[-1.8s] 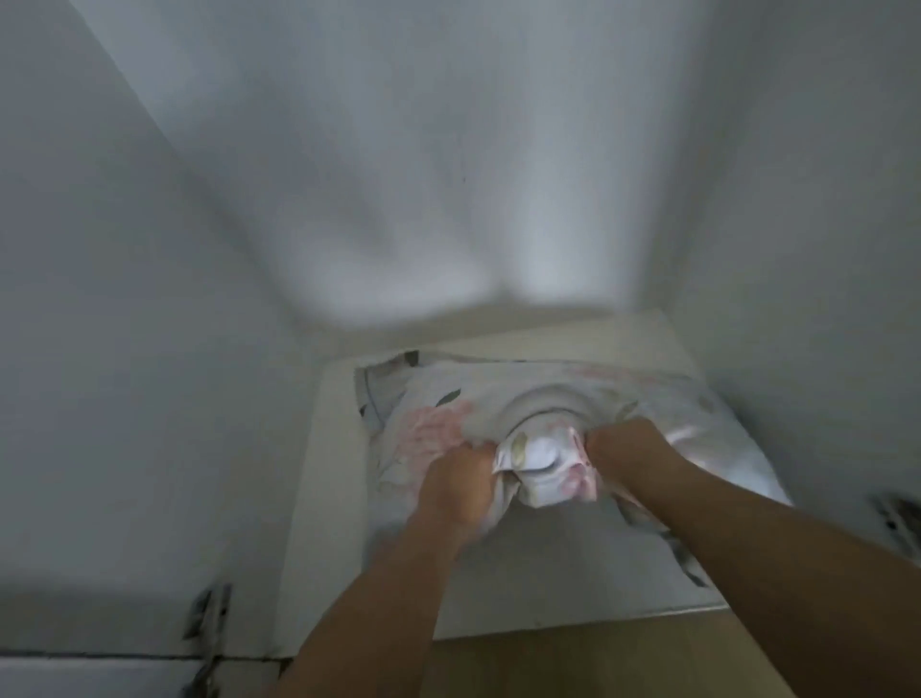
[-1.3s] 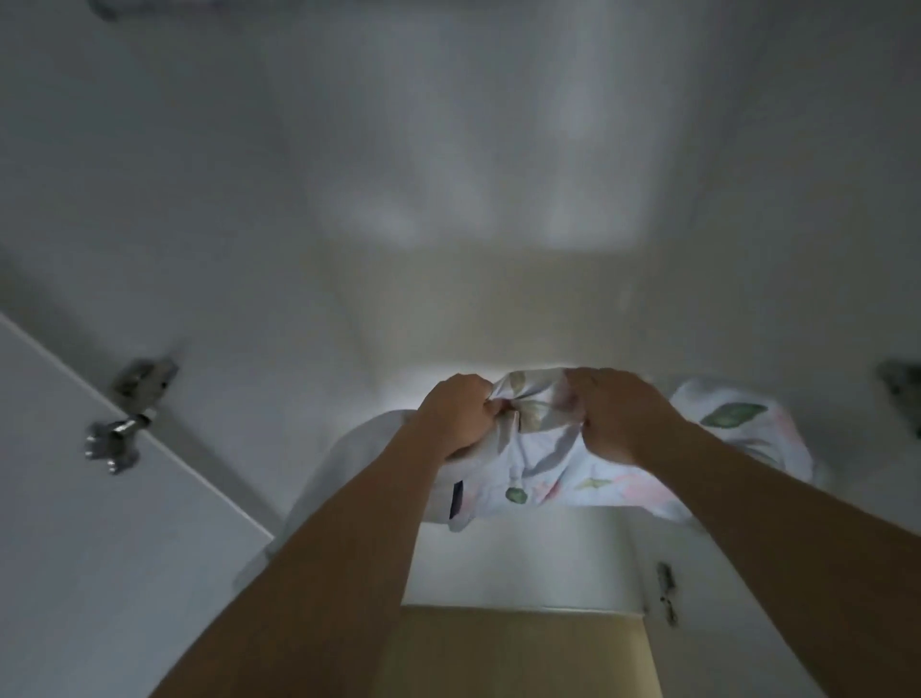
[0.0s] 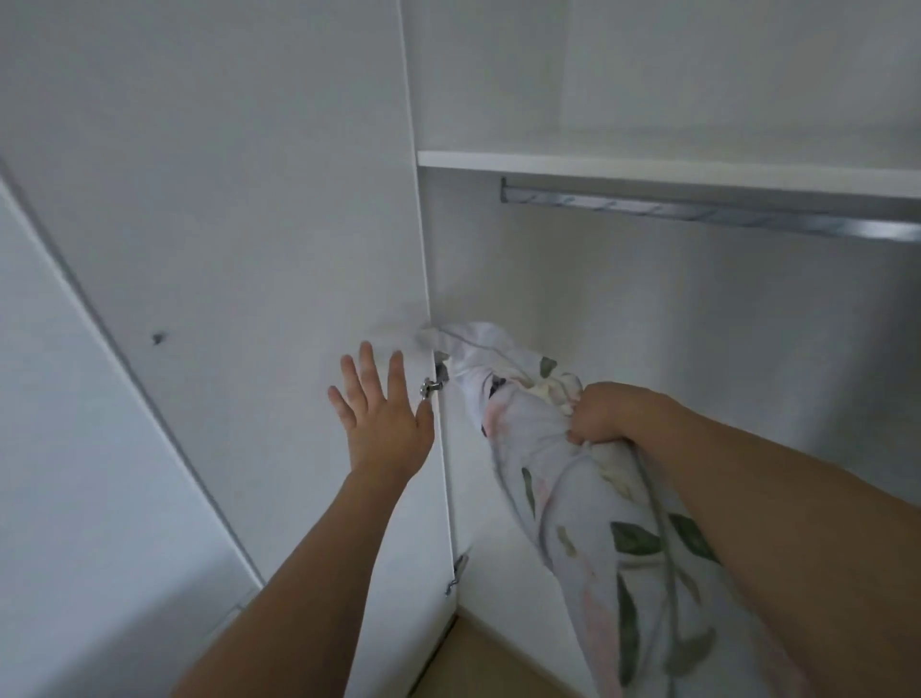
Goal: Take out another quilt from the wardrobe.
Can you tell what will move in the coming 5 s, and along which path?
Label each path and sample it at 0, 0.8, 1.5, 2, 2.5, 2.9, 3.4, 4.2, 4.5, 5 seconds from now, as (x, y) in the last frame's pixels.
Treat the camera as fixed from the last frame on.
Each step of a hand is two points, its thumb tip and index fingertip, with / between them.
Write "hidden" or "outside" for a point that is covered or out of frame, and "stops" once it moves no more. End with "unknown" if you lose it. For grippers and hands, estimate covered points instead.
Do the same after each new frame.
floral pillow: (604, 525) (568, 528) (686, 565) (812, 579) (774, 550) (754, 578) outside hidden hidden hidden
white wardrobe door with black knob: (259, 288) (303, 329) (483, 292) (553, 276) (549, 265) (539, 252) (548, 275) stops
left hand: (423, 400)/(392, 355) (199, 390)/(125, 389) (563, 401)/(488, 333) (700, 359)/(589, 294) (697, 348)/(600, 282) (703, 350)/(595, 290) (801, 494)/(712, 384) unknown
right hand: (568, 443)/(583, 426) (531, 427)/(538, 414) (665, 457)/(672, 437) (796, 475)/(805, 464) (762, 461)/(771, 463) (763, 485)/(774, 493) (819, 686)/outside unknown

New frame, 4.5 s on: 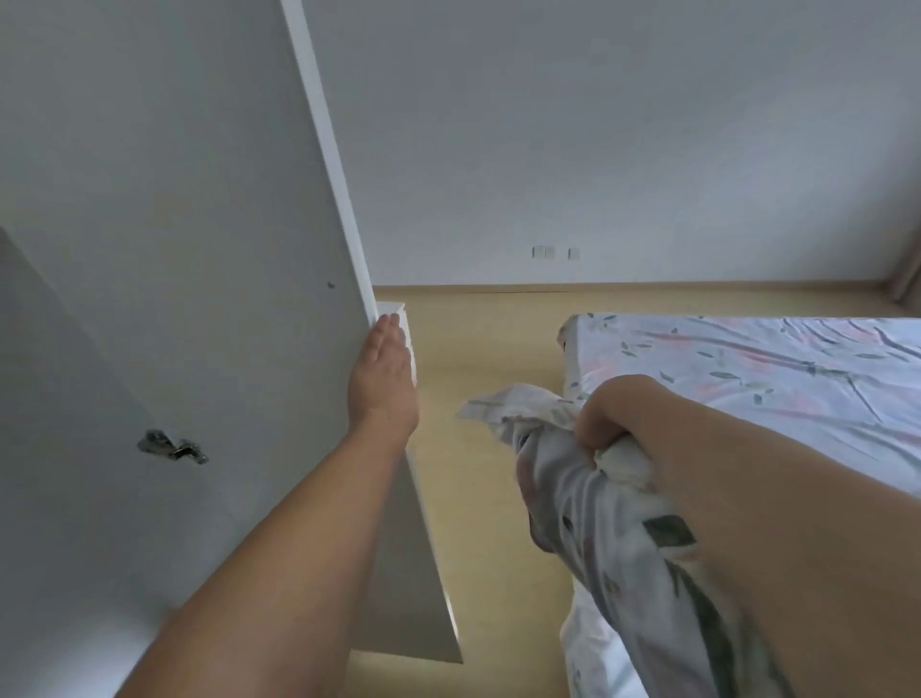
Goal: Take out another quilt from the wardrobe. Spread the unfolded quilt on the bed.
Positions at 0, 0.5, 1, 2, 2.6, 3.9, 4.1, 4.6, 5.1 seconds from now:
floral pillow: (626, 540) (549, 549) (442, 599) (260, 695) (367, 526) (463, 282) (472, 266) (505, 226) (512, 194)
white wardrobe door with black knob: (216, 302) (225, 324) (129, 413) outside outside hidden hidden hidden hidden
left hand: (407, 373)/(408, 328) (374, 414)/(361, 396) (207, 567)/(218, 493) outside (285, 473)/(308, 448) (454, 228)/(441, 231) (465, 222)/(455, 219) (499, 192)/(492, 194) (506, 168)/(505, 172)
right hand: (594, 458)/(597, 432) (518, 463)/(530, 435) (391, 530)/(400, 491) (202, 652)/(219, 595) (375, 470)/(373, 457) (526, 239)/(522, 250) (529, 227)/(527, 238) (545, 196)/(544, 202) (542, 172)/(540, 175)

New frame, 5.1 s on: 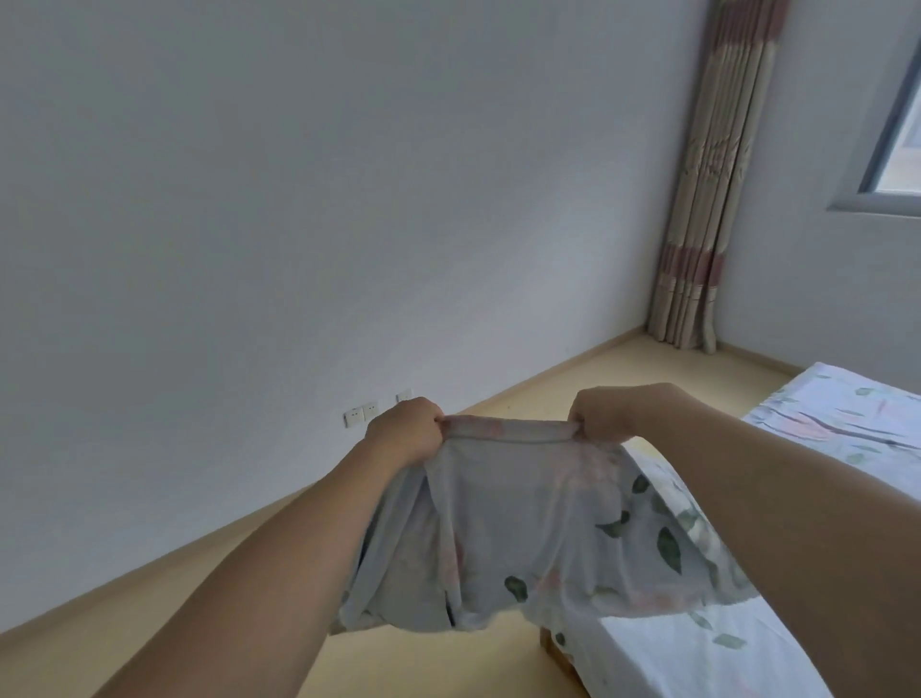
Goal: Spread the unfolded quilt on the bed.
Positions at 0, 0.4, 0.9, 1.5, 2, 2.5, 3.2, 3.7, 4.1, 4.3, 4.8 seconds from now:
floral pillow: (518, 525) (447, 426) (412, 353) (438, 305) (484, 275) (506, 250) (567, 243) (614, 230) (640, 229) (658, 229) (700, 220)
left hand: (430, 425)/(435, 443) (391, 355)/(395, 354) (383, 301)/(383, 303) (430, 258)/(428, 260) (477, 237)/(477, 238) (508, 220)/(505, 219) (573, 215)/(571, 215) (619, 205)/(619, 207) (649, 205)/(649, 207) (668, 204)/(667, 206) (708, 198)/(708, 200)
right hand: (585, 431)/(588, 445) (510, 364)/(512, 376) (472, 309)/(468, 311) (496, 276)/(493, 280) (535, 250)/(534, 254) (552, 232)/(548, 235) (612, 228)/(609, 228) (654, 212)/(654, 215) (683, 211)/(680, 216) (701, 211)/(701, 216) (738, 206)/(739, 210)

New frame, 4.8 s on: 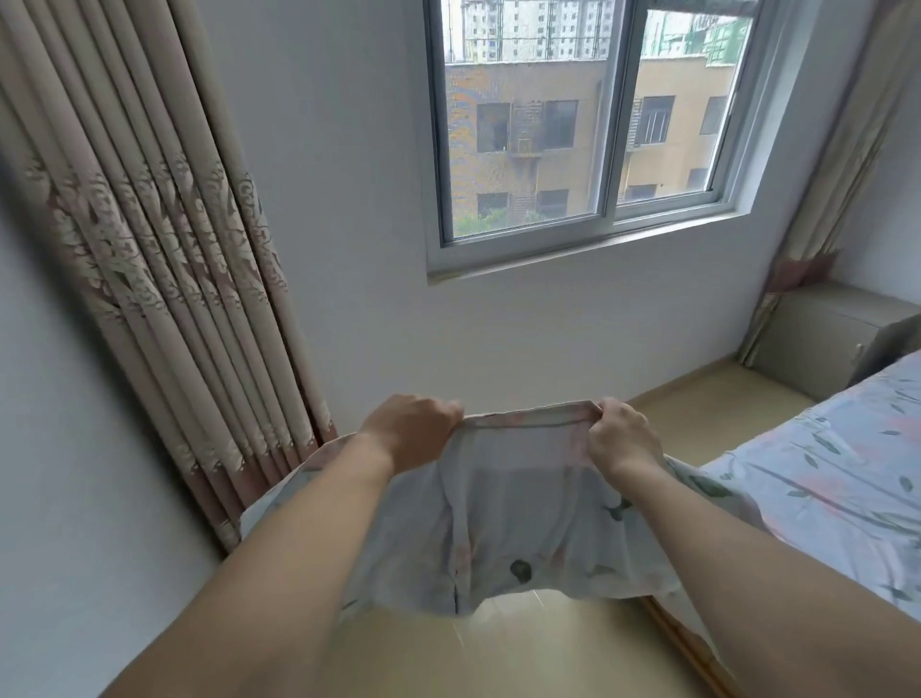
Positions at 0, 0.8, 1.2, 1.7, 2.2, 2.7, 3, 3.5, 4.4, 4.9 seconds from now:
floral pillow: (511, 511) (533, 375) (547, 331) (558, 306) (613, 295) (667, 270) (695, 259) (770, 252) (875, 248) outside
left hand: (446, 417)/(445, 421) (518, 312)/(514, 312) (536, 282)/(534, 283) (563, 255)/(562, 256) (618, 245)/(614, 243) (671, 228)/(669, 227) (702, 222)/(700, 222) (778, 216)/(774, 215) (904, 212)/(900, 217) outside
right hand: (607, 417)/(597, 420) (621, 335)/(617, 337) (625, 308)/(624, 307) (638, 287)/(641, 283) (697, 275)/(693, 276) (744, 252)/(739, 257) (769, 245)/(763, 250) (848, 238)/(841, 245) outside outside

